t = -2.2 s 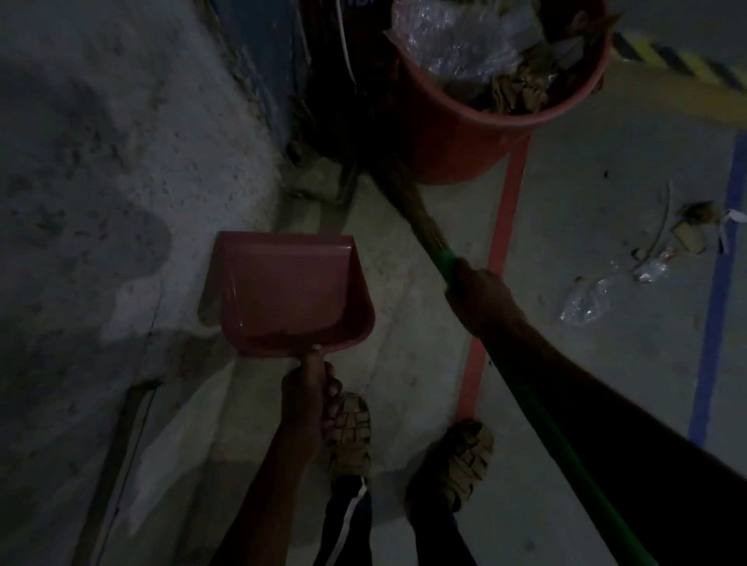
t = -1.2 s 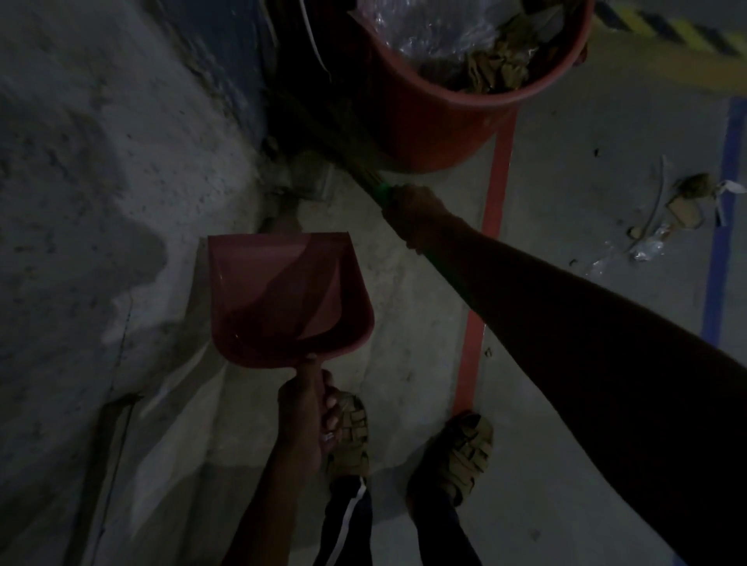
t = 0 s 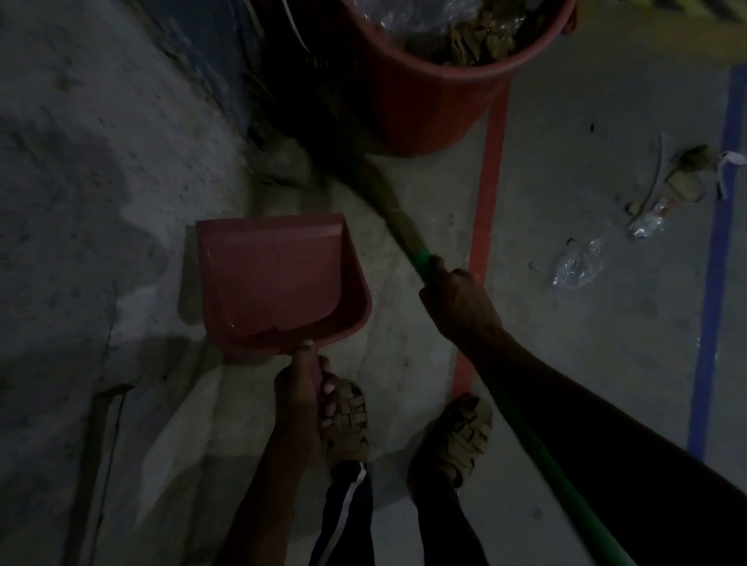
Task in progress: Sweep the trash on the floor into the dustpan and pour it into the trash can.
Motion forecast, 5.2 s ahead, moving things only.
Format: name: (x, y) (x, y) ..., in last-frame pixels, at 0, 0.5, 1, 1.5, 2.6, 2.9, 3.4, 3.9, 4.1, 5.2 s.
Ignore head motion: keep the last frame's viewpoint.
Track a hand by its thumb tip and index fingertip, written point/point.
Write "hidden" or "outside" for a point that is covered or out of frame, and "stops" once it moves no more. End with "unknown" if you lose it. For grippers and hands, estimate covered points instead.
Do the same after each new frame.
pink plastic dustpan: (284, 288) (303, 293) (317, 293) (303, 296) (282, 305) (274, 303) (274, 308) (263, 315) (266, 318) (299, 308)
grass broom with green handle: (414, 250) (461, 294) (437, 276) (479, 286) (417, 234) (436, 295) (366, 182) (443, 270) (411, 267) (452, 313)
left hand: (310, 341)/(328, 368) (329, 347)/(346, 377) (340, 349)/(360, 379) (331, 352)/(350, 379) (310, 357)/(331, 384) (305, 355)/(326, 382) (302, 362)/(322, 388) (294, 366)/(317, 393) (298, 369)/(319, 396) (325, 359)/(345, 387)
right hand: (426, 285)/(436, 250) (468, 336)/(477, 309) (451, 319)/(457, 280) (492, 335)/(500, 295) (424, 255)/(429, 247) (452, 346)/(457, 306) (372, 197)/(379, 189) (453, 310)/(458, 273) (424, 309)/(428, 270) (471, 355)/(469, 329)

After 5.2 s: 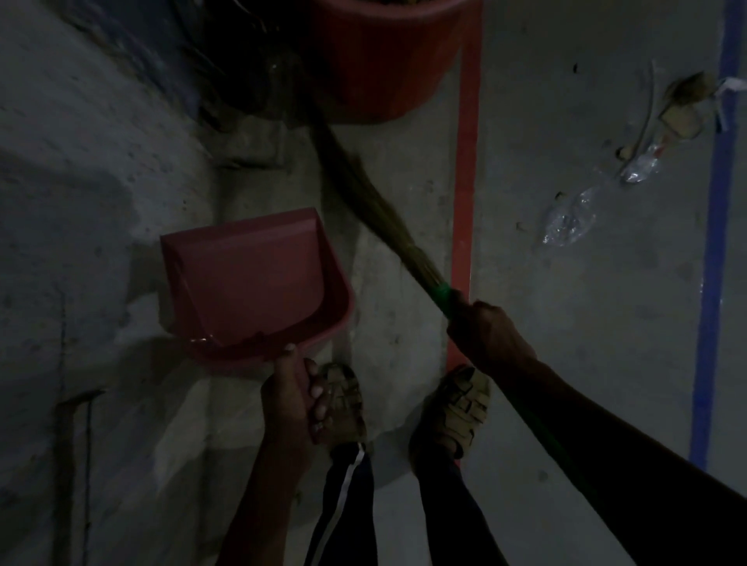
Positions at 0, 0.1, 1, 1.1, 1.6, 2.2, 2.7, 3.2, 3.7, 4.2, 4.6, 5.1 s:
pink plastic dustpan: (257, 292) (270, 286) (424, 268) (429, 273) (403, 333) (410, 525) outside outside outside outside (669, 512) outside
grass broom with green handle: (431, 282) (437, 291) (546, 356) (549, 372) (591, 349) (691, 390) (679, 506) (706, 548) outside (682, 541) outside outside
crumpled clear plastic wrapper: (570, 217) (570, 217) (570, 217) (570, 217) (570, 217) outside (739, 263) stops
left hand: (292, 344)/(315, 371) (302, 338)/(325, 366) (431, 330)/(447, 360) (436, 335)/(451, 368) (424, 389)/(443, 416) outside outside outside outside outside (699, 548)/outside outside
right hand: (453, 324)/(450, 297) (457, 329)/(455, 300) (567, 404)/(569, 367) (574, 414)/(573, 384) (598, 390)/(608, 366) (691, 428)/(697, 407) (726, 531)/(716, 516) outside/(727, 544) outside outside/(703, 540) outside outside

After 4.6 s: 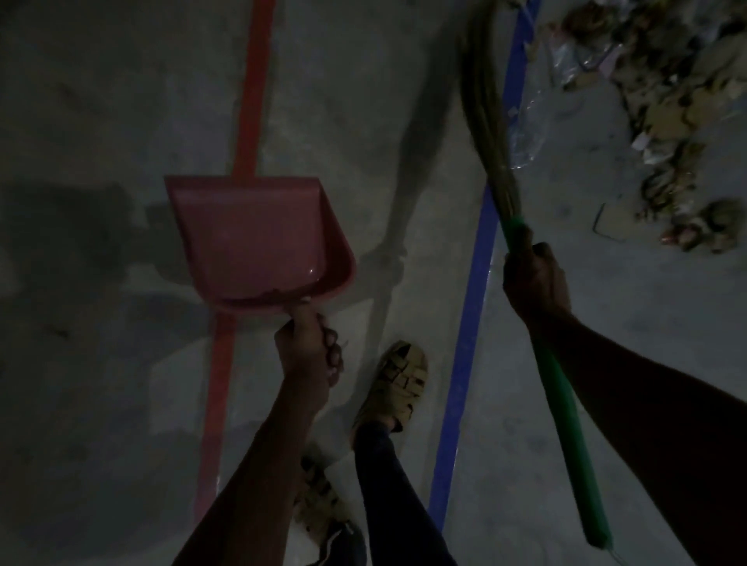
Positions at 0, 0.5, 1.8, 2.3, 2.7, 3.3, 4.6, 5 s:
pink plastic dustpan: (261, 247) (357, 116) outside outside outside outside (632, 4) outside
grass broom with green handle: (511, 219) (527, 191) (585, 31) (651, 86) (542, 103) (616, 127) (629, 181) (616, 280)
heap of cardboard and paper scraps: (668, 88) (668, 88) (668, 88) outside outside outside outside outside
crumpled clear plastic wrapper: (528, 134) (528, 134) (539, 45) (569, 93) (569, 93) (659, 114) (695, 122) (695, 122)
left hand: (307, 299)/(324, 326) (384, 183)/(398, 212) outside outside outside outside (580, 56)/(562, 74) (575, 40)/(557, 55)
right hand: (507, 252)/(527, 223) (531, 252)/(544, 217) (580, 54)/(584, 59) (624, 114)/(645, 110) (529, 126)/(534, 135) (575, 157)/(606, 150) (587, 199)/(611, 206) (559, 275)/(589, 291)

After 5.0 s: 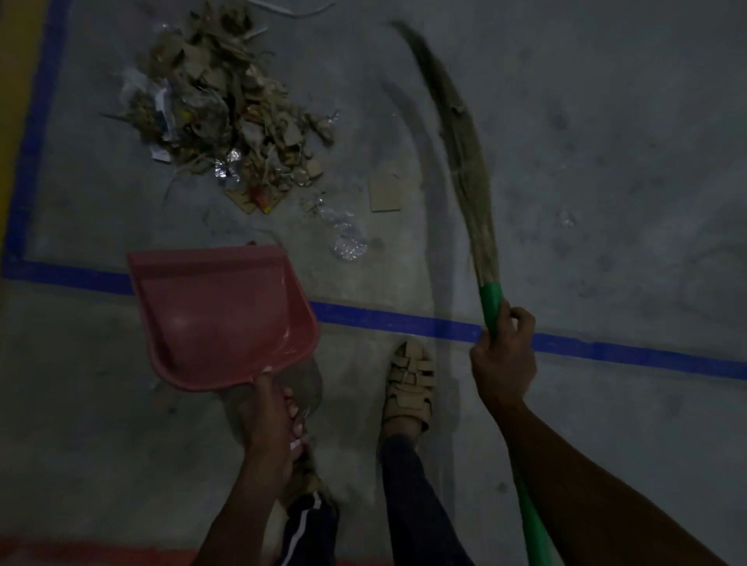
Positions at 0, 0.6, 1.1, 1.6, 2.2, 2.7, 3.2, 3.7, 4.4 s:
pink plastic dustpan: (222, 320) (311, 294) (346, 302) (285, 317) (214, 347) (105, 379) (138, 305) (245, 326) (254, 255)
grass broom with green handle: (488, 275) (458, 308) (568, 354) (474, 333) (375, 325) (310, 284) (306, 183) (332, 199) (349, 198)
heap of cardboard and paper scraps: (219, 111) (264, 116) (304, 125) (304, 125) (228, 136) (140, 114) (140, 100) (183, 113) (211, 125)
crumpled clear plastic wrapper: (344, 236) (382, 234) (421, 246) (421, 246) (311, 253) hidden hidden hidden hidden
left hand: (271, 366)/(291, 392) (344, 347)/(358, 376) (370, 357)/(381, 384) (326, 367)/(341, 393) (265, 389)/(286, 415) (175, 416)/(196, 441) (159, 353)/(180, 383) (262, 365)/(275, 387) (260, 295)/(272, 313)
right hand: (484, 335)/(501, 307) (475, 361)/(482, 327) (555, 404)/(573, 393) (481, 393)/(494, 359) (388, 377)/(396, 354) (326, 342)/(333, 308) (329, 243)/(333, 206) (349, 249)/(352, 209) (361, 236)/(365, 207)

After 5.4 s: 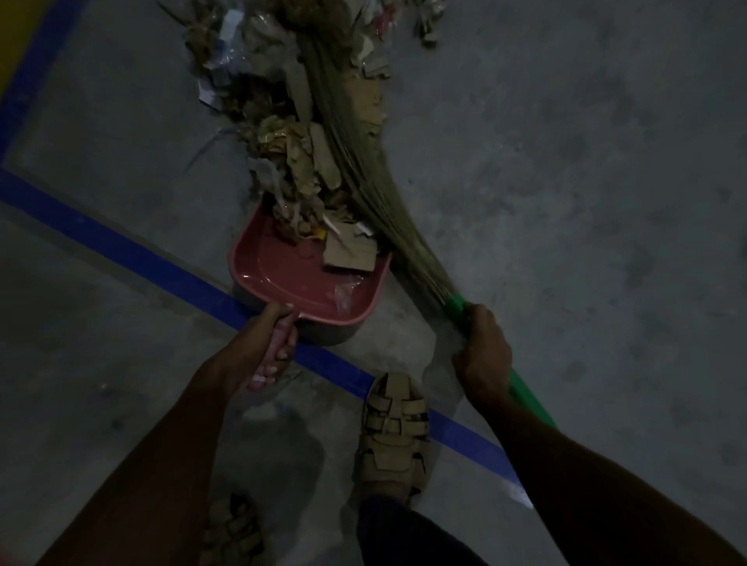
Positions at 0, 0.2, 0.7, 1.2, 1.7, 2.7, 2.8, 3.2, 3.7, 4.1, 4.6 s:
pink plastic dustpan: (309, 268) (307, 265) (288, 254) (285, 253) (279, 269) hidden hidden hidden hidden hidden hidden
grass broom with green handle: (444, 292) (466, 271) (425, 227) (429, 245) (393, 287) hidden hidden hidden hidden hidden hidden
heap of cardboard and paper scraps: (301, 140) (300, 150) (288, 154) (291, 182) (274, 220) hidden hidden hidden hidden hidden hidden
left hand: (293, 303)/(291, 341) (286, 299)/(279, 342) (257, 278)/(243, 318) (255, 282)/(245, 322) (257, 296)/(250, 338) unknown
right hand: (457, 351)/(463, 316) (462, 316)/(479, 290) (448, 273)/(449, 244) (430, 286)/(442, 264) (417, 340)/(414, 307) unknown

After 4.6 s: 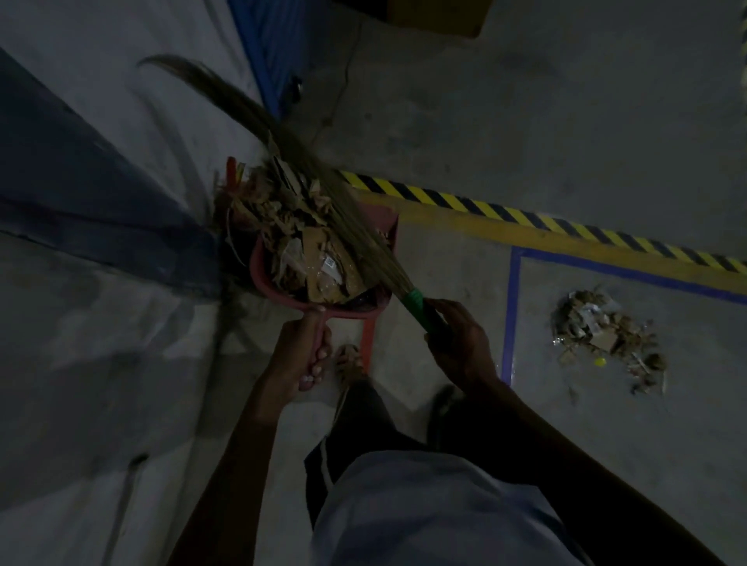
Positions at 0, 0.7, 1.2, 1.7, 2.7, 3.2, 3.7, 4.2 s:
pink plastic dustpan: (324, 259) (320, 231) (313, 253) (312, 268) (397, 240) (488, 237) (551, 262) (572, 279)
grass broom with green handle: (403, 289) (379, 249) (391, 253) (399, 254) (497, 274) (544, 303) (566, 328) (600, 362)
small pile of mixed scraps and wrappers: (607, 335) (607, 335) (607, 335) (607, 335) (607, 335) (607, 335) (607, 335) (622, 360)
left hand: (323, 309)/(329, 339) (324, 261)/(328, 280) (319, 274)/(322, 288) (321, 284)/(320, 292) (399, 269)/(407, 289) (489, 266)/(498, 280) (540, 284)/(538, 295) (559, 296)/(555, 306)
right hand: (429, 339)/(427, 303) (406, 281)/(397, 259) (416, 290)/(407, 264) (422, 297)/(416, 266) (503, 310)/(507, 291) (550, 325)/(552, 320) (563, 341)/(564, 342) (588, 368)/(588, 371)

